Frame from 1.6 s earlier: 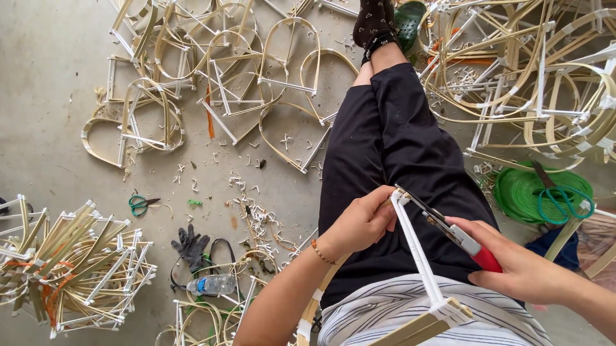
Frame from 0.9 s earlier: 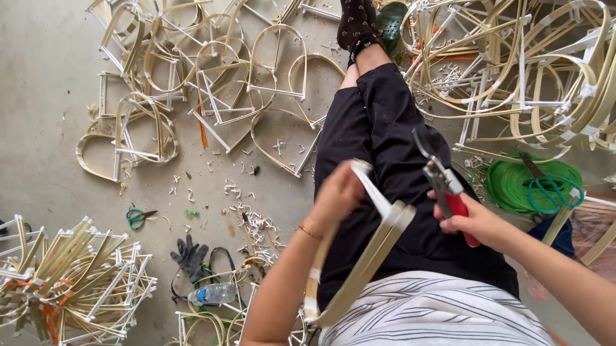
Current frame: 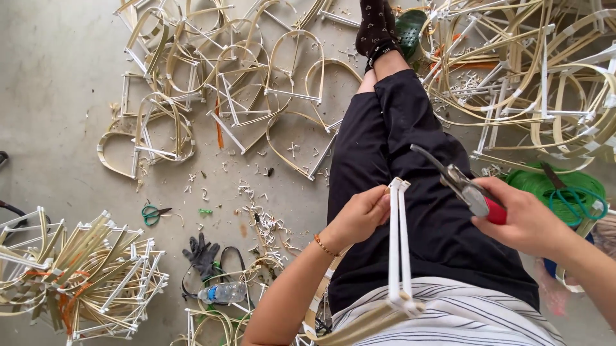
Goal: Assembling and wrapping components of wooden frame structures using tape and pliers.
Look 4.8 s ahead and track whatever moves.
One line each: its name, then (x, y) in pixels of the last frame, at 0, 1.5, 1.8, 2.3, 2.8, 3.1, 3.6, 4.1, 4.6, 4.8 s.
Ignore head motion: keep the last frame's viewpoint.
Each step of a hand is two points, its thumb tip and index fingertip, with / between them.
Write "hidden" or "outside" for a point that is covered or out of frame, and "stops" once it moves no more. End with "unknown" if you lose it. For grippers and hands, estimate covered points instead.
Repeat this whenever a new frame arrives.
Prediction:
red-handled pruning shears: (472, 195) (399, 214) stops
D-shaped bamboo frame with white bar: hidden (470, 144) (411, 178) (400, 202) (415, 193) (447, 191) (461, 207) (390, 199) (365, 246) (365, 252)
left hand: (393, 195)/(392, 209) (359, 172)/(366, 163) (360, 176)/(361, 162) (365, 171)/(371, 157) (361, 172)/(363, 159) (393, 226)/(389, 193) (416, 260)/(407, 226) (341, 178)/(339, 152) (402, 244)/(409, 225) (412, 266)/(412, 249)
right hand: (471, 221)/(470, 187) (520, 230)/(499, 217) (454, 230)/(483, 181) (436, 262)/(442, 198) (460, 228)/(478, 171) (481, 188)/(475, 174) (472, 197)/(469, 167) (459, 216)/(458, 185) (422, 221)/(437, 239) (428, 234)/(438, 254)

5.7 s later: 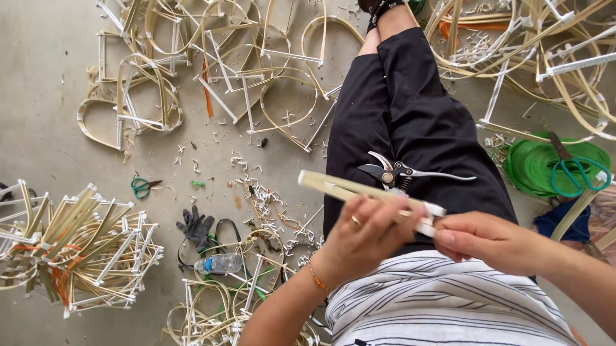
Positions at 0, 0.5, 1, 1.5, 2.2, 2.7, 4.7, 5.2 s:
red-handled pruning shears: (399, 183) (407, 184) (479, 187) (465, 217) (430, 194) (411, 213) stops
D-shaped bamboo frame with white bar: (371, 204) (328, 185) (336, 248) (393, 271) (293, 219) (258, 92) stops
left hand: (411, 234)/(421, 210) (259, 138)/(261, 126) (371, 177)/(385, 176) (412, 199)/(418, 193) (322, 150)/(339, 155) (340, 164)/(318, 141) (407, 196)/(406, 185) (438, 248)/(432, 244)
right hand: (445, 237)/(457, 257) (411, 217)/(429, 158) (473, 230)/(467, 206) (472, 258)/(447, 196) (449, 220)/(443, 193) (549, 83)/(561, 50) unknown

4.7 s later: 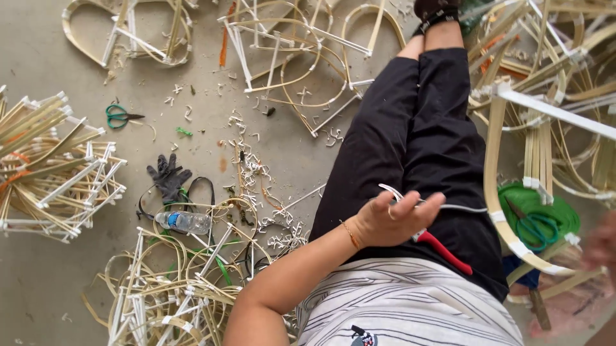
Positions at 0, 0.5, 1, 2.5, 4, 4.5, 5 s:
dark blue cloth: (521, 272) (521, 272) (521, 272) (521, 272) (473, 119) (415, 187) (434, 160)
D-shaped bamboo frame with white bar: hidden (445, 205) (489, 191) (380, 147) (459, 167) (451, 182) (456, 169)
left hand: (427, 213)/(431, 202) (443, 272)/(437, 266) (430, 228)/(424, 199) (386, 183)/(393, 189) (411, 210)/(427, 190) (408, 209)/(417, 202) (416, 208)/(430, 190)

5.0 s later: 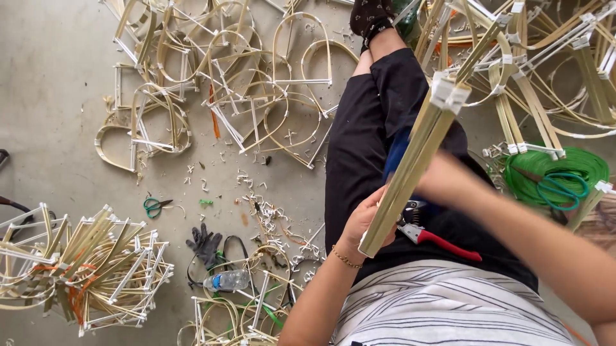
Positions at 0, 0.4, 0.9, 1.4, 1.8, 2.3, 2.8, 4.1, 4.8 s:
dark blue cloth: (399, 159) (391, 173) (429, 203) (440, 158) (434, 150) (404, 163) (403, 170) (400, 170) (398, 176)
D-shaped bamboo frame with white bar: (412, 163) (407, 177) (372, 136) (489, 172) (394, 148) (434, 149) (430, 157) (420, 197) (410, 210)
left hand: (389, 211)/(399, 190) (386, 220)/(395, 194) (332, 185)/(324, 165) (387, 212)/(398, 187) (378, 204)/(385, 190) (389, 212)/(396, 190) (389, 221)/(398, 199) (389, 213)/(401, 197) (390, 208)/(400, 197)
right hand: (398, 173)/(405, 149) (395, 168)/(403, 135) (419, 194)/(403, 185) (428, 154)/(423, 151) (430, 162)/(432, 147) (391, 169)/(405, 157) (398, 167)/(413, 135) (396, 169)/(402, 164) (390, 170)/(391, 165)

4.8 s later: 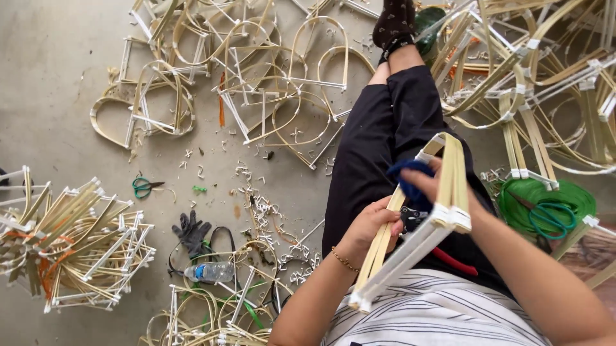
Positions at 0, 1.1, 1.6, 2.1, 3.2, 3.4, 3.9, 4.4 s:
dark blue cloth: (412, 181) (581, 216) stops
D-shaped bamboo frame with white bar: (419, 216) (424, 164) (416, 208) (418, 210) (257, 84) (253, 75) (272, 82) (272, 82)
left hand: (399, 211)/(409, 203) (380, 191)/(381, 189) (387, 164)/(385, 145) (363, 155)/(372, 144) (201, 103)/(202, 106) (293, 138)/(278, 125) (382, 203)/(369, 175) (391, 183)/(372, 156)
right hand: (405, 174)/(405, 170) (502, 182)/(493, 176) (485, 199)/(475, 201) (475, 259)/(479, 235) (488, 183)/(484, 168) (509, 129)/(512, 118) (509, 72)/(508, 77) unknown

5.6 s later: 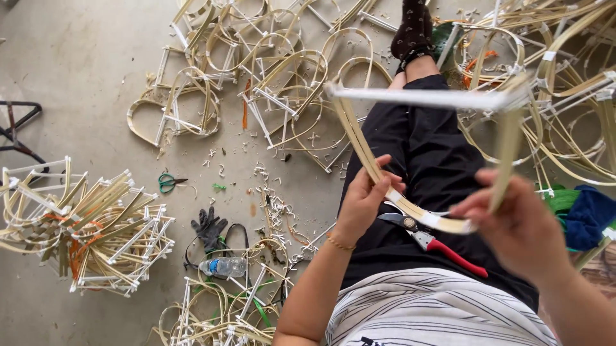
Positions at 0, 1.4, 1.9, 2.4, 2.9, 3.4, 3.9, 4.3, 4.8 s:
dark blue cloth: (588, 217) (588, 217) (577, 216) (424, 202) (431, 217) (424, 183) (433, 183) (470, 178) (430, 175)
D-shaped bamboo frame with white bar: (433, 154) (415, 234) (391, 222) (437, 221) (417, 233) (417, 228) (406, 227) (392, 223) (435, 172)
left hand: (386, 179)/(390, 164) (411, 233)/(420, 227) (415, 214)/(428, 203) (413, 209)/(421, 200) (415, 209)/(425, 185) (416, 210)/(426, 194) (415, 213)/(425, 197) (410, 210)/(418, 203) (418, 213)/(425, 199)
right hand: (474, 215)/(481, 182) (481, 190)/(482, 167) (584, 219)/(591, 215) (419, 202)/(421, 203) (417, 204)/(415, 202) (423, 193)/(426, 194) (426, 193)/(434, 183) (456, 175)/(458, 166) (431, 181)/(439, 163)

